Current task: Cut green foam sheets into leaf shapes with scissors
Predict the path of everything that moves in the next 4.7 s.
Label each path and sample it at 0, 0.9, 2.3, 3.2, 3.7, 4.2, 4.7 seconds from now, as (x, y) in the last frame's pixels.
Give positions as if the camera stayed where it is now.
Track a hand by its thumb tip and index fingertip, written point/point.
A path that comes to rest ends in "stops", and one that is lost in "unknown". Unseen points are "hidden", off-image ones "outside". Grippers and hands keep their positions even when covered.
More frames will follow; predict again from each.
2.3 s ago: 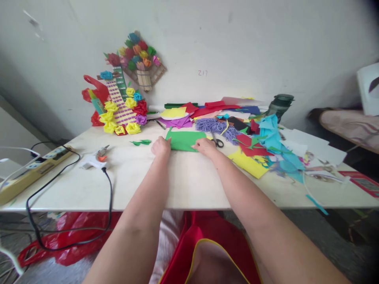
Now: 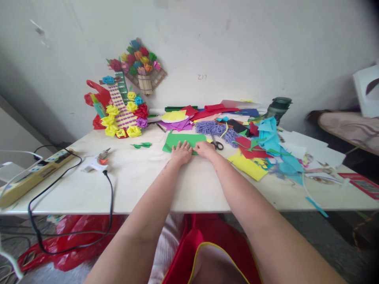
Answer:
left hand: (192, 148)/(190, 144) (185, 147)/(175, 140) (194, 151)/(194, 146) (194, 151)/(193, 145) (198, 151)/(192, 144) stops
right hand: (194, 149)/(195, 151) (194, 149)/(196, 151) (197, 150)/(197, 150) (201, 151)/(201, 151) (202, 153)/(204, 151) (204, 152)/(205, 150) (205, 153)/(208, 151)

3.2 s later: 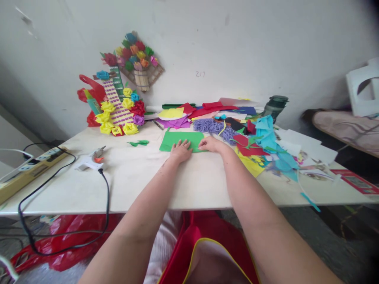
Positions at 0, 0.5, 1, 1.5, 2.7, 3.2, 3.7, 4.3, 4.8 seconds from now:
green foam sheet: (182, 140) (182, 139) (182, 140) (182, 139) (179, 136) (177, 136) (172, 125) (174, 118) (176, 123)
left hand: (192, 149)/(190, 143) (195, 149)/(189, 143) (196, 150)/(189, 142) (196, 150)/(189, 142) (188, 138)/(190, 145) (185, 137)/(192, 143) (178, 134)/(184, 133) (182, 133)/(187, 136) (184, 134)/(188, 137)
right hand: (198, 149)/(198, 149) (200, 151)/(202, 149) (202, 150)/(202, 148) (203, 151)/(205, 149) (198, 146)/(193, 145) (197, 141)/(193, 141) (200, 131)/(197, 132) (196, 128)/(196, 136) (196, 127)/(198, 134)

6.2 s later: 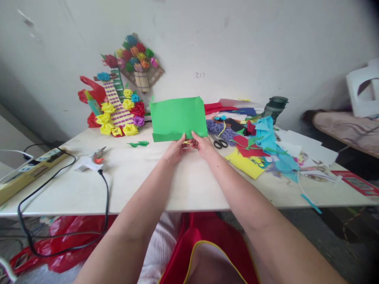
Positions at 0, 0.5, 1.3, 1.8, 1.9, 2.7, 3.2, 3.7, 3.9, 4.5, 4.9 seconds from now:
green foam sheet: (178, 118) (191, 116) (195, 119) (194, 117) (194, 119) (193, 117) (195, 119) (193, 117) (191, 118) (199, 120) (199, 119)
left hand: (186, 134)/(190, 140) (174, 128)/(171, 129) (179, 130)/(176, 136) (178, 131)/(176, 136) (178, 132)/(176, 136) (175, 133)/(164, 128) (177, 135)/(174, 132) (177, 137)/(177, 136) (177, 134)/(175, 134) (184, 134)/(182, 136) (185, 134)/(183, 136)
right hand: (191, 131)/(192, 137) (201, 127)/(202, 133) (201, 127)/(200, 134) (199, 128)/(197, 134) (199, 128)/(197, 134) (198, 129)/(196, 133) (198, 128)/(197, 134) (194, 129)/(193, 134) (193, 130)/(192, 134) (189, 134)/(190, 137) (189, 135)/(188, 138)

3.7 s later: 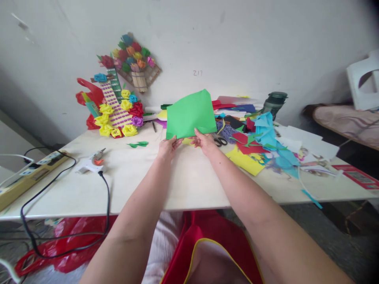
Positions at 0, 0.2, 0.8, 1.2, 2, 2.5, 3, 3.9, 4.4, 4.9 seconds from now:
green foam sheet: (191, 116) (189, 117) (198, 118) (197, 118) (199, 117) (194, 121) (190, 121) (185, 120) (184, 117) (182, 117)
left hand: (176, 136)/(176, 135) (176, 133)/(174, 133) (183, 133)/(181, 135) (184, 133)/(182, 135) (187, 132)/(187, 137) (186, 133)/(185, 136) (183, 133)/(181, 133) (185, 133)/(184, 137) (182, 132)/(182, 137) (181, 132)/(184, 139)
right hand: (193, 128)/(192, 133) (192, 128)/(191, 132) (187, 133)/(189, 136) (187, 134)/(187, 137) (189, 132)/(189, 138) (191, 130)/(190, 136) (191, 130)/(191, 138) (191, 127)/(188, 139) (192, 127)/(191, 134) (190, 128)/(191, 134)

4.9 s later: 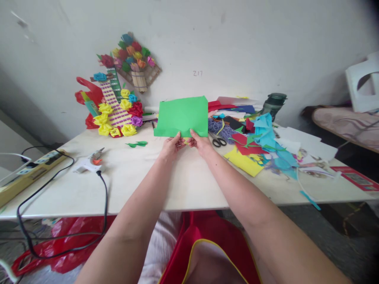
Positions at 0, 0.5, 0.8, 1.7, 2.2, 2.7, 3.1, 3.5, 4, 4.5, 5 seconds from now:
green foam sheet: (182, 117) (178, 117) (176, 116) (177, 116) (176, 116) (177, 116) (177, 116) (179, 116) (172, 117) (168, 117) (167, 119)
left hand: (181, 132)/(183, 139) (181, 133)/(181, 139) (180, 132)/(179, 139) (168, 129)/(173, 133) (162, 131)/(167, 129) (158, 133)/(162, 129) (154, 135)/(159, 130) (150, 133)/(160, 129) (170, 129)/(176, 130) (178, 134)/(179, 135) (180, 136)/(181, 138)
right hand: (189, 129)/(190, 134) (194, 125)/(189, 135) (198, 124)/(191, 133) (188, 130)/(190, 136) (187, 130)/(188, 136) (188, 130)/(190, 136) (188, 130)/(190, 135) (191, 128)/(194, 134) (190, 128)/(192, 135) (188, 130)/(192, 137) (186, 133)/(190, 140)

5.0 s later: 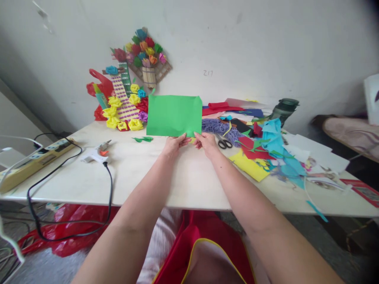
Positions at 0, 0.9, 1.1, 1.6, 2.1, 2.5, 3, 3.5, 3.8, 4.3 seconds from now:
green foam sheet: (175, 116) (175, 115) (173, 115) (174, 115) (179, 117) (181, 120) (184, 123) (184, 129) (187, 130) (187, 132)
right hand: (193, 132)/(197, 139) (195, 131)/(198, 138) (196, 131)/(199, 137) (197, 132)/(198, 135) (196, 135)/(195, 137) (195, 137)/(194, 139) (194, 138)/(193, 140) (193, 139)/(193, 141) (192, 142)/(193, 143) (190, 142)/(191, 143)

